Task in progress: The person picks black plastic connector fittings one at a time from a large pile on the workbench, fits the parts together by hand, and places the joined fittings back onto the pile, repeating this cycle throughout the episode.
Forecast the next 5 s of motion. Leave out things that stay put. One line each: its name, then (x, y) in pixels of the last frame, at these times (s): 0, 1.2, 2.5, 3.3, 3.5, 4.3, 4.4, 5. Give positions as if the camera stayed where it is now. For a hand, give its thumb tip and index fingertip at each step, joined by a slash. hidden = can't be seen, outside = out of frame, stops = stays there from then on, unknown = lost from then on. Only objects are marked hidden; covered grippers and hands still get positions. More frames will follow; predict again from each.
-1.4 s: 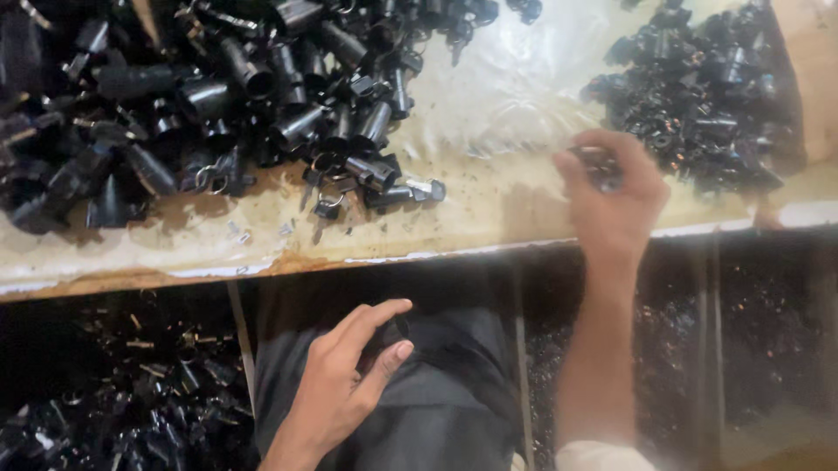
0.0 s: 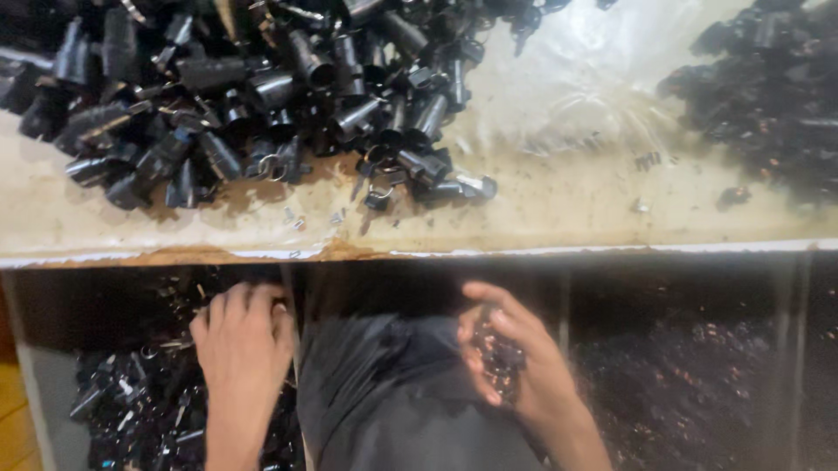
handful of small black inserts: (498, 351) (512, 353) (512, 364) (491, 364) (485, 365) (487, 352) (505, 357) (512, 357)
black plastic connector fitting: (445, 191) (448, 348) hidden hidden hidden hidden hidden hidden
black plastic connector fitting: (422, 164) (422, 164) (433, 349) (427, 352) (429, 348) hidden hidden hidden
black plastic connector fitting: hidden (434, 156) (434, 156) (434, 156) (434, 156) (454, 161) (456, 161) (452, 337)
left hand: (293, 300)/(291, 286) (462, 362)/(463, 302) (455, 361)/(451, 323) (414, 352)/(435, 313) (417, 353)/(439, 304) (438, 160)/(446, 138) (451, 166)/(446, 143) (455, 350)/(467, 292)
right hand: (500, 313)/(475, 292) (469, 352)/(474, 333) (525, 325)/(495, 317) (453, 356)/(455, 340) (441, 346)/(446, 334) (488, 317)/(468, 309) (512, 317)/(492, 299) (478, 343)/(485, 320)

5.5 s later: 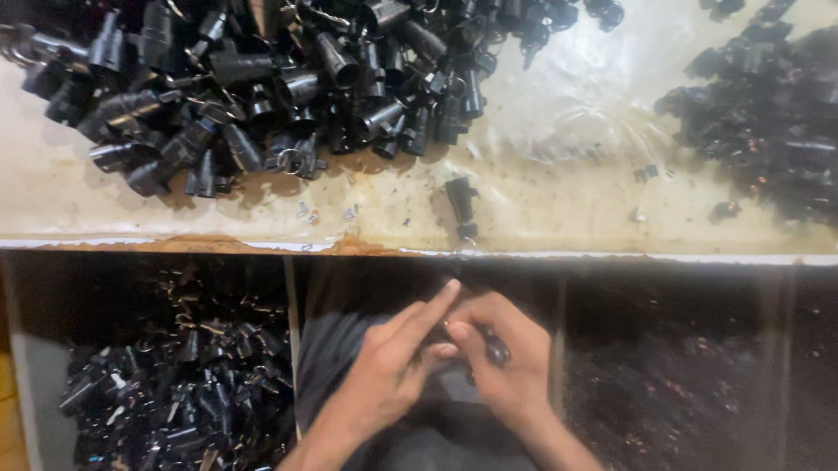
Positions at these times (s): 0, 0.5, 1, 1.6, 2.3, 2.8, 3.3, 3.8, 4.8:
handful of small black inserts: (492, 351) (514, 353) (529, 336) (517, 364) (488, 348) (527, 339) (517, 363) (482, 363) (504, 347)
black plastic connector fitting: (460, 199) (460, 199) (438, 259) (458, 356) hidden hidden hidden hidden hidden
black plastic connector fitting: (448, 119) (448, 119) (448, 119) (448, 119) (448, 119) (438, 250) (459, 346) hidden hidden
black plastic connector fitting: (471, 93) (471, 93) (471, 93) (471, 93) (471, 93) (471, 93) (471, 93) (471, 93) (455, 329)
left hand: (448, 352)/(452, 290) (316, 300)/(312, 288) (453, 283)/(458, 237) (471, 372)/(480, 297) (455, 196)/(418, 168) (440, 262)/(445, 228) (467, 358)/(479, 295) (312, 304)/(316, 291) (466, 347)/(475, 297)
right hand: (458, 325)/(460, 322) (522, 311)/(493, 301) (541, 327)/(523, 300) (469, 355)/(477, 341) (485, 313)/(472, 298) (554, 325)/(521, 304) (478, 343)/(483, 331) (485, 319)/(461, 303) (511, 335)/(503, 306)

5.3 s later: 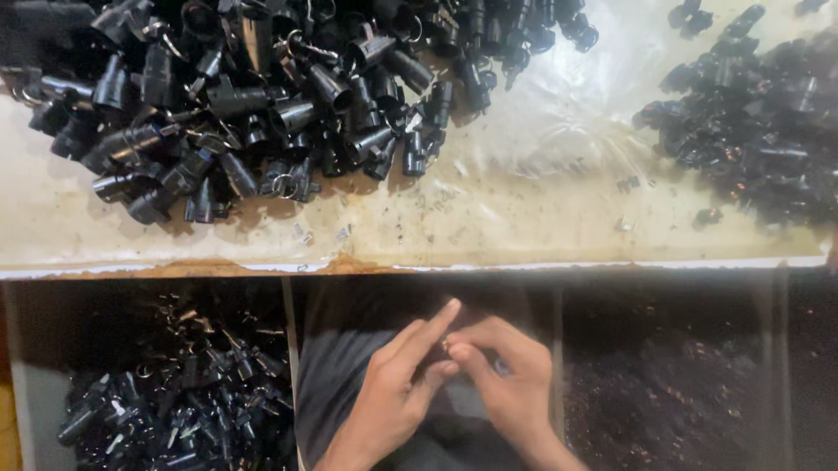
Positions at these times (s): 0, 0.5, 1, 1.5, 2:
handful of small black inserts: (495, 362) (476, 355) (523, 334) (496, 358) (517, 384)
black plastic connector fitting: (440, 103) (440, 103) (436, 263) (458, 332) (462, 359)
left hand: (444, 370)/(442, 322) (439, 221)/(429, 204) (470, 280)/(463, 249) (464, 353)/(461, 310) (470, 378)/(478, 312)
right hand: (458, 340)/(457, 338) (480, 324)/(459, 318) (539, 328)/(523, 299) (508, 354)/(498, 340) (478, 357)/(485, 347)

